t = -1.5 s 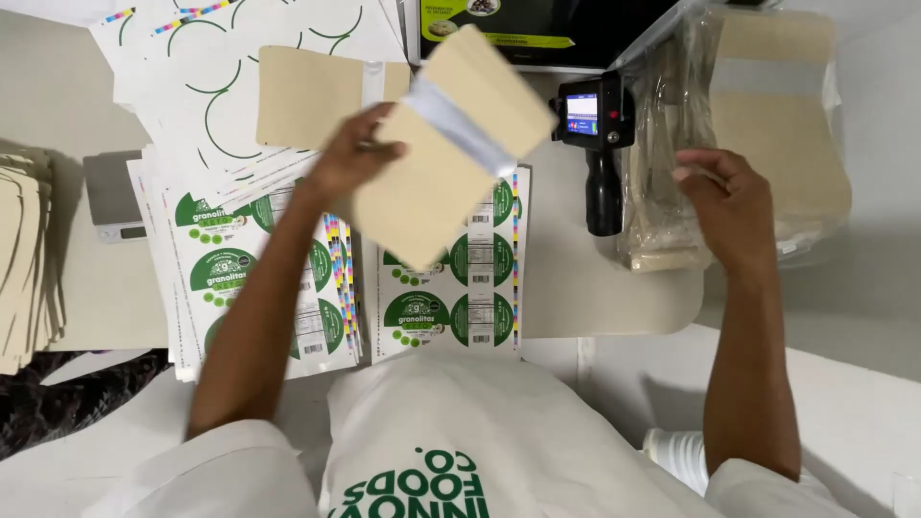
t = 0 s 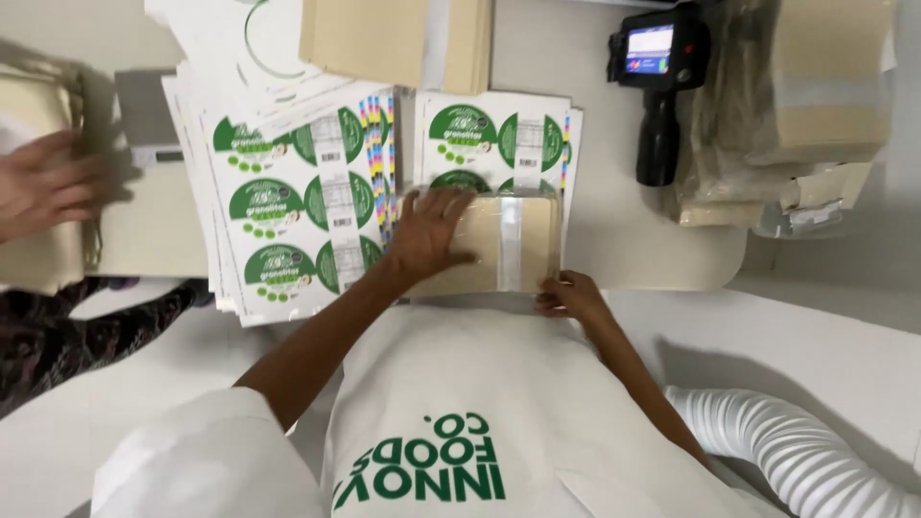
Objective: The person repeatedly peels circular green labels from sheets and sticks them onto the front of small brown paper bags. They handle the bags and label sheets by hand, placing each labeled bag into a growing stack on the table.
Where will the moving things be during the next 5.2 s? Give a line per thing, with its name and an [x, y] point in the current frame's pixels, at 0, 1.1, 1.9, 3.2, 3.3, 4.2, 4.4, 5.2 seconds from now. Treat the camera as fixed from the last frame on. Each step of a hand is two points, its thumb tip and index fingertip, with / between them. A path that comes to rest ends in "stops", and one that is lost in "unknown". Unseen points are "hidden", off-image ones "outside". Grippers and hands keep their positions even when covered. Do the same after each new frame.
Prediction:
stack of small brown paper bags: [482, 245] [476, 263] [454, 254] [449, 230] [445, 227] [456, 229] [457, 229] [460, 216]
clear plastic wrapper: [482, 245] [478, 259] [456, 253] [453, 229] [449, 226] [461, 225] [463, 225] [441, 188]
left hand: [475, 258]/[475, 195] [462, 293]/[455, 289] [377, 267]/[369, 266] [383, 223]/[367, 241] [383, 218]/[366, 238] [435, 175]/[437, 171] [427, 159]/[425, 160] [394, 155]/[407, 160]
right hand: [539, 282]/[549, 280] [481, 275]/[475, 275] [536, 279]/[560, 290] [514, 211]/[518, 192] [511, 204]/[512, 192] [537, 202]/[535, 200] [539, 199]/[534, 198] [473, 229]/[466, 214]

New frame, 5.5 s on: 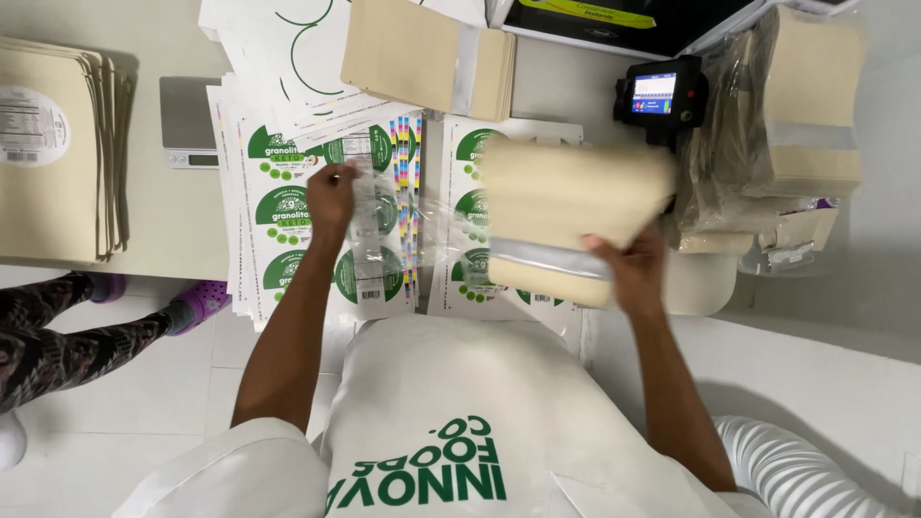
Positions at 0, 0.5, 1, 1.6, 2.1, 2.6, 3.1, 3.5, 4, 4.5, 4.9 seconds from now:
stack of small brown paper bags: [573, 219] [527, 225] [517, 233] [517, 233] [507, 237] [468, 231] [419, 236] [417, 232] [425, 215] [419, 224] [418, 242]
clear plastic wrapper: [407, 223] [389, 196] [460, 240] [558, 86] stops
stack of green label sheets: [319, 213] [319, 213] [319, 213] [322, 212] [326, 211] [319, 206] [288, 210] [294, 203] stops
pile of empty white backing sheets: [295, 60] [295, 60] [295, 60] [295, 60] [295, 60] [295, 60] [295, 60] [301, 22] outside [276, 24] [276, 24]
sheet of round green labels: [328, 213] [328, 213] [328, 213] [330, 212] [333, 211] [324, 208] [290, 216] [302, 207] stops
left hand: [351, 165]/[361, 175] [343, 155]/[323, 172] [446, 202]/[430, 186] [380, 322]/[395, 259] [282, 249]/[228, 258] [250, 252]/[235, 272] [234, 236]/[199, 206] [323, 102]/[335, 132] [303, 46]/[298, 65] [339, 322]/[343, 242] [347, 323]/[348, 276]
right hand: [585, 237]/[599, 217] [483, 253]/[496, 220] [475, 232]/[468, 216] [529, 201]/[567, 199] [516, 223]/[536, 230] [479, 211]/[505, 224] [445, 212]/[482, 221] [455, 206]/[489, 222] [468, 199]/[481, 223] [465, 209]/[483, 230] [478, 219]/[503, 226]

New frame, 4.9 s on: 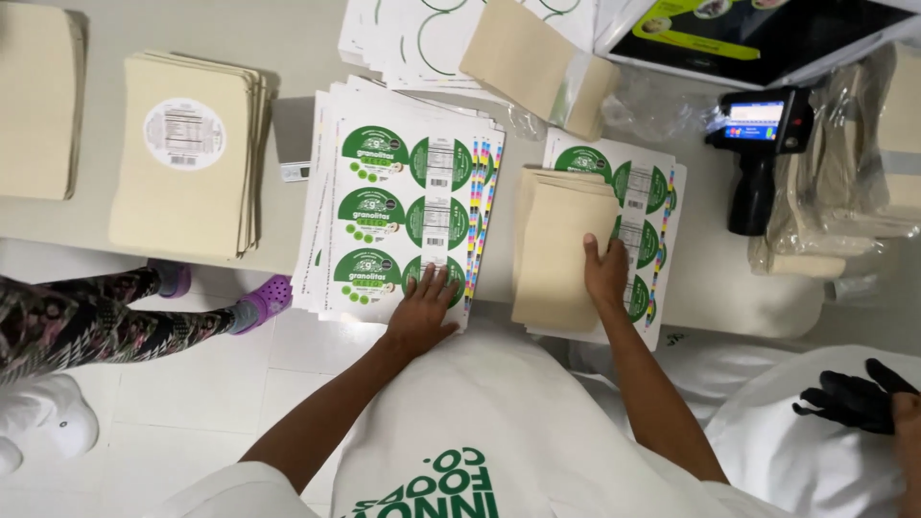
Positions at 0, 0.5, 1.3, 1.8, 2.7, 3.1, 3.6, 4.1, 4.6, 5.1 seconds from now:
stack of small brown paper bags: [561, 252] [577, 238] stops
sheet of round green labels: [404, 216] [408, 217] [413, 216] [420, 217] [430, 208] [479, 220] [491, 205] [510, 217] [521, 212] [520, 234]
round green nutrition label: [433, 281] [433, 281] [439, 267] [446, 269] [447, 253] [644, 487] [635, 479] stops
round green nutrition label: [436, 222] [436, 222] [436, 222] [436, 222] [436, 222] [436, 222] [515, 208] [533, 214] [503, 209] [434, 385]
left hand: [457, 327]/[459, 283] [458, 330]/[462, 304] [445, 297]/[445, 283] [449, 298]/[449, 283] [419, 254]/[426, 252] [568, 493]/[610, 488] [517, 247]/[518, 229] [522, 244]/[526, 232] [481, 217]/[489, 211] [463, 330]/[480, 302]
right hand: [591, 233]/[608, 240] [530, 262]/[528, 263] [446, 290]/[443, 277] [454, 293]/[450, 281] [478, 271]/[486, 278] [548, 277]/[552, 279] [514, 249]/[509, 228] [528, 257]/[521, 235] [552, 273]/[547, 263] [557, 223]/[553, 213]

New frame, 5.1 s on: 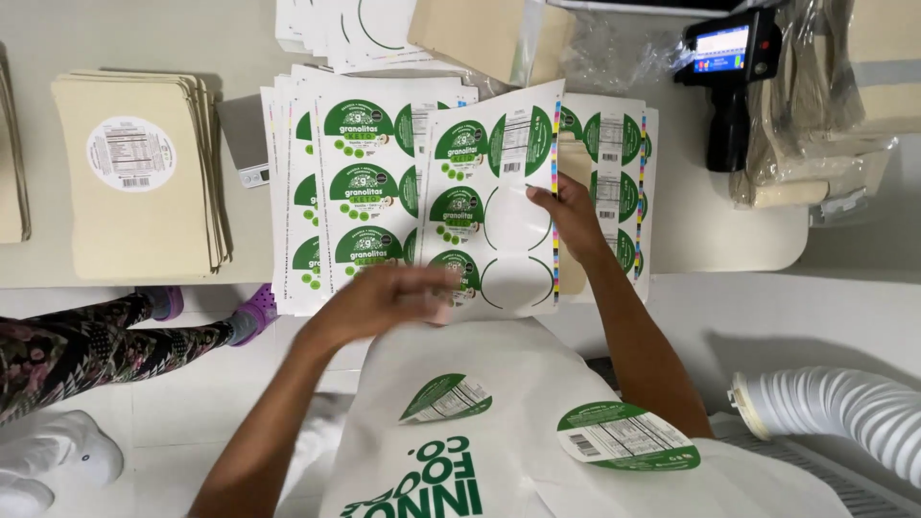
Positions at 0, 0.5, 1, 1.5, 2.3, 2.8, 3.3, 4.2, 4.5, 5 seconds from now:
pile of empty white backing sheets: [360, 29] [360, 29] [360, 29] [360, 29] outside [447, 17] [464, 48] stops
bundle of brown bags with window strip: [489, 37] [489, 37] [489, 37] [511, 15] outside outside outside hidden hidden hidden
brown bag with window strip: hidden hidden hidden hidden hidden hidden [487, 13] [492, 19] [567, 3] hidden
sheet of round green labels: [489, 204] [471, 209] [444, 128] [295, 30] stops
round green nutrition label: [520, 141] [503, 151] [276, 62] [384, 128] [424, 152] [400, 187] [409, 165] [432, 170] [429, 154] [508, 195]
left hand: [442, 312]/[457, 281] [505, 197]/[512, 183] [252, 131]/[258, 117] [361, 204]/[363, 193] [392, 202]/[396, 196] [378, 224]/[383, 216] [382, 196]/[386, 188] [395, 210]/[399, 196] [392, 187]/[392, 180] [505, 231]/[513, 225]
right hand: [528, 188]/[524, 178] [521, 212]/[515, 204] [504, 131]/[502, 124] [475, 81]/[479, 19] outside [550, 26]/outside outside [516, 92]/[519, 76] [614, 50]/[603, 23] [607, 221]/[551, 233]

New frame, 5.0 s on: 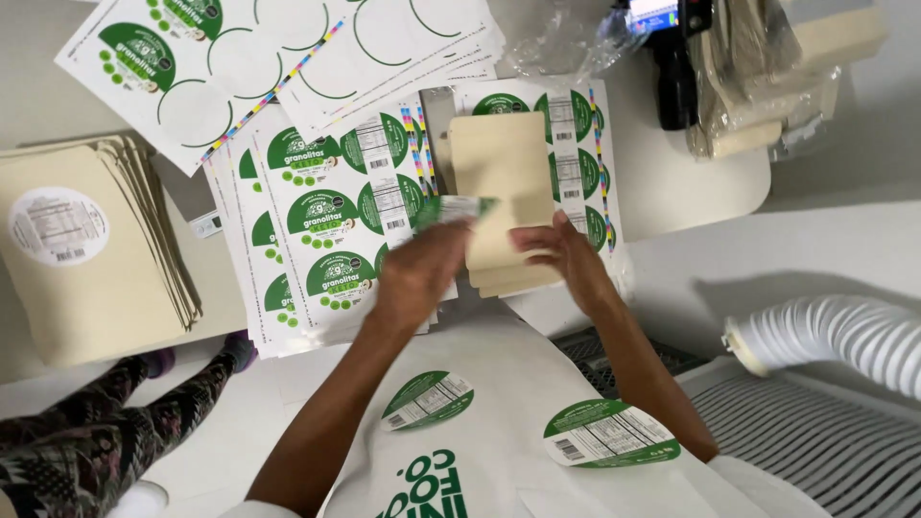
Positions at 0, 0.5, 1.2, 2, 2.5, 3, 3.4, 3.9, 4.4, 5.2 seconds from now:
round green nutrition label: [610, 433] [610, 433] [610, 433] [610, 433] [610, 433] [610, 433] [610, 433] [610, 433] [650, 246] [512, 189]
round green nutrition label: [427, 401] [427, 401] [427, 401] [427, 401] [518, 207] [507, 179] [507, 176] [570, 169] [609, 165] [609, 165]
round green nutrition label: [453, 211] [517, 216] [507, 173] [592, 170] [602, 169] [602, 169] [602, 169] hidden hidden hidden
small brown paper bag: [501, 191] [501, 191] [501, 191] [596, 183] [607, 180] [607, 180] [607, 180] hidden hidden hidden
small brown paper bag: hidden hidden hidden [514, 194] [514, 194] [514, 194] [514, 194] [586, 173] [662, 133] [662, 133]
left hand: [463, 243]/[470, 235] [485, 199]/[481, 207] [476, 148]/[464, 131] [519, 289]/[502, 303] [485, 194]/[480, 190] [479, 169]/[475, 172] [462, 151]/[462, 131] [588, 179]/[555, 135] [618, 217]/[625, 211] [485, 174]/[474, 173]
right hand: [566, 210]/[514, 230] [548, 203]/[549, 236] [537, 166]/[546, 167] [627, 181]/[633, 176] [570, 163]/[544, 191] [529, 154]/[539, 166] [493, 231]/[478, 203] [612, 194]/[620, 183] [616, 171]/[604, 178] [524, 162]/[538, 177]

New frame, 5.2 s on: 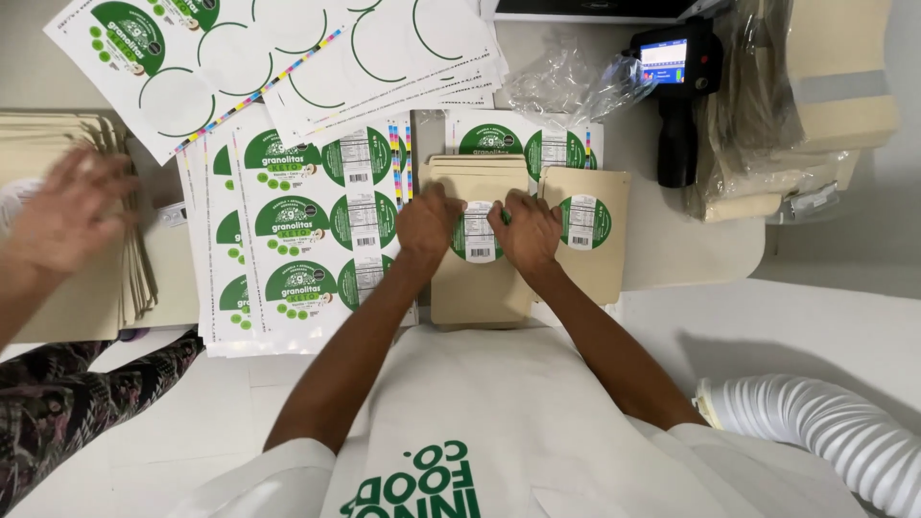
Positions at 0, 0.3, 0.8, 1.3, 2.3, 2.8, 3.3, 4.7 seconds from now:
sheet of round green labels: [325, 223] [325, 223] [326, 226] [343, 239] [431, 204] [451, 225] [472, 208] [415, 211]
round green nutrition label: [478, 232] [480, 230] [558, 217] [571, 233] stops
small brown paper bag: [479, 248] [479, 248] [559, 231] [577, 247] stops
round green nutrition label: [366, 282] [366, 282] [366, 282] [366, 282] [568, 492] [580, 457] stops
round green nutrition label: [363, 219] [363, 219] [363, 219] [363, 219] [363, 219] [468, 214] [447, 428] [428, 406]
round green nutrition label: [355, 157] [355, 157] [355, 157] [355, 157] [355, 157] [355, 157] [355, 157] [358, 116]
left hand: [457, 209]/[447, 206] [452, 198]/[451, 174] [409, 282]/[399, 232] [417, 318]/[416, 311] [495, 509]/[550, 465] [463, 255]/[464, 241] [382, 492]/[445, 440] [284, 152]/[279, 146]
right hand: [498, 203]/[510, 220] [451, 270]/[442, 239] [606, 239]/[606, 230] [470, 269]/[450, 293] [496, 238]/[496, 225] [487, 259]/[476, 244] [517, 201]/[544, 178] [449, 196]/[474, 211]

